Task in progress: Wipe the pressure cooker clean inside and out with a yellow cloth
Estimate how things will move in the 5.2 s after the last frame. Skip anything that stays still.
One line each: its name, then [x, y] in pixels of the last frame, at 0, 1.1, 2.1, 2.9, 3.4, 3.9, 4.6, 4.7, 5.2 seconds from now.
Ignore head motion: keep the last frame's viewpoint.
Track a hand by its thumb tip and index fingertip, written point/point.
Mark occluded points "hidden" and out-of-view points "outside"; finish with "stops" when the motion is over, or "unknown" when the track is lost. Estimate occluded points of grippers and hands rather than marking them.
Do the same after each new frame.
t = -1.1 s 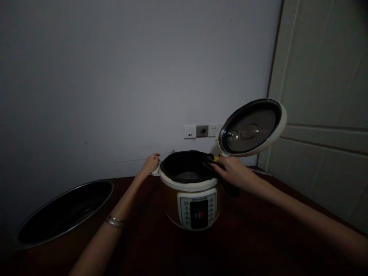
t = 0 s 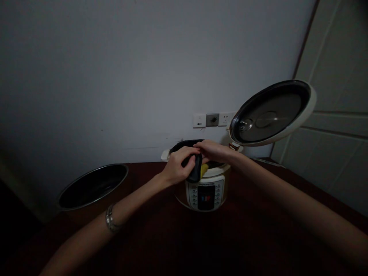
yellow and gray cloth: [197, 168] [180, 163] [173, 150] [181, 143] [199, 143] [218, 146] [220, 152] [220, 154] [202, 164]
left hand: [196, 158]/[202, 156] [182, 167]/[188, 162] [178, 152]/[180, 145] [190, 142]/[190, 142] [209, 141]/[208, 142] [232, 147]/[230, 150] [240, 168]/[238, 168] [240, 174]/[237, 172] [224, 193]/[226, 170]
right hand: [193, 149]/[194, 155] [225, 161]/[221, 155] [226, 161]/[221, 155] [226, 161]/[221, 155] [229, 160]/[223, 152] [257, 148]/[252, 141] [255, 146]/[249, 141] [254, 148]/[248, 143] [237, 154]/[232, 147]

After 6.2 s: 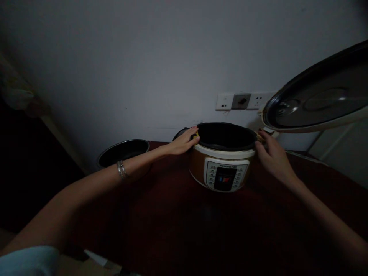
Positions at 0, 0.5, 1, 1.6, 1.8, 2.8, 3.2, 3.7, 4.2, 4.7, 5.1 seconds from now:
yellow and gray cloth: [185, 135] [188, 132] [189, 130] [197, 127] [200, 126] [248, 135] [244, 143] [229, 144] [211, 140] [183, 135] [181, 131]
left hand: [200, 138]/[199, 128] [199, 126]/[198, 133] [201, 125]/[199, 131] [211, 122]/[206, 127] [214, 122]/[208, 126] [267, 136]/[263, 140] [261, 148]/[263, 145] [234, 151]/[236, 139] [182, 123]/[184, 124] [178, 129]/[182, 132] [173, 127]/[180, 132]
right hand: [256, 142]/[256, 132] [255, 142]/[255, 132] [256, 142]/[257, 131] [255, 142]/[257, 130] [256, 142]/[258, 130] [297, 136]/[308, 112] [263, 128]/[250, 128] [233, 144]/[226, 130] [208, 144]/[202, 138] [187, 134]/[182, 135] [183, 131]/[183, 131]

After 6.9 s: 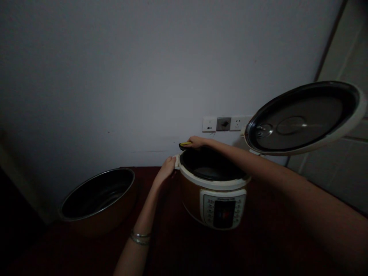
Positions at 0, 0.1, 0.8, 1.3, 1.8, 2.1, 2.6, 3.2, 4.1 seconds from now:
yellow and gray cloth: [187, 145] [189, 144] [213, 141] [223, 126] [224, 141] [229, 139] [234, 140] [243, 133] [254, 141]
left hand: [176, 158]/[178, 163] [177, 158]/[178, 163] [176, 158]/[178, 163] [177, 158]/[180, 164] [176, 158]/[179, 162] [177, 157]/[179, 162] [176, 157]/[178, 162] [176, 157]/[179, 162] [174, 153]/[168, 150]
right hand: [182, 148]/[190, 150] [183, 146]/[193, 149] [212, 143]/[216, 144] [224, 129]/[224, 128] [223, 147]/[226, 143] [233, 144]/[230, 142] [239, 145]/[237, 143] [248, 141]/[245, 131] [253, 137]/[253, 129]

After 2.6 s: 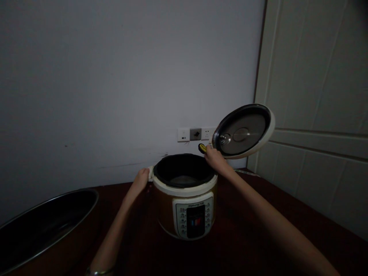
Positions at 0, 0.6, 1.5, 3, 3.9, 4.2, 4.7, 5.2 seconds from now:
yellow and gray cloth: [204, 149] [209, 142] [215, 148] [213, 157] stops
left hand: [150, 169]/[152, 174] [150, 169]/[153, 174] [147, 165]/[141, 162] [213, 160]/[211, 163] [210, 155]/[207, 156] [211, 159]/[208, 160] stops
right hand: [207, 153]/[206, 151] [212, 149]/[210, 140] [214, 144]/[214, 138] [215, 189]/[214, 172] [217, 190]/[214, 171] stops

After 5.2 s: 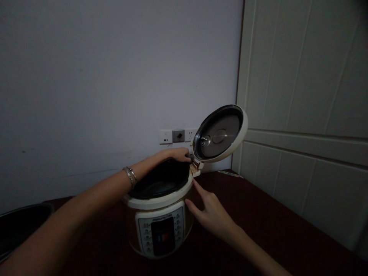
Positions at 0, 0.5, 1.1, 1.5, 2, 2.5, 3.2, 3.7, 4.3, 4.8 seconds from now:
yellow and gray cloth: [190, 159] [193, 160] [201, 171] [211, 170] [199, 169] [200, 191] [136, 231] [117, 186] [117, 175] [117, 191]
left hand: [189, 161]/[186, 164] [192, 165]/[190, 164] [201, 171]/[197, 175] [214, 160]/[214, 169] [116, 163]/[118, 157] [119, 171]/[127, 171] [105, 165]/[112, 162] [117, 180]/[123, 171] [115, 180]/[121, 179] [114, 202]/[121, 188]
right hand: [188, 201]/[188, 176] [186, 201]/[188, 177] [201, 187]/[199, 195] [208, 170]/[208, 159] [200, 163]/[197, 160] [196, 185]/[190, 182] [135, 204]/[126, 190] [126, 177]/[131, 163] [200, 188]/[197, 174] [195, 197]/[196, 176]

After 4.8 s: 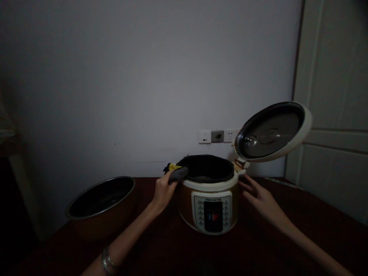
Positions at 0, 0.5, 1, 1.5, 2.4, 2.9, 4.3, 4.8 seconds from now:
yellow and gray cloth: [176, 172] [204, 187] [233, 179] [242, 159] [230, 187] [230, 142] [170, 166] [192, 193]
left hand: [175, 180]/[178, 171] [200, 197]/[208, 186] [242, 183]/[242, 180] [238, 162]/[241, 157] [216, 205]/[222, 193] [180, 158]/[182, 157] unknown
right hand: [242, 190]/[241, 173] [243, 192]/[239, 174] [255, 192]/[247, 178] [262, 181]/[262, 154] [234, 169]/[229, 166] [224, 142]/[222, 138] [175, 169]/[172, 169] [204, 205]/[194, 201]

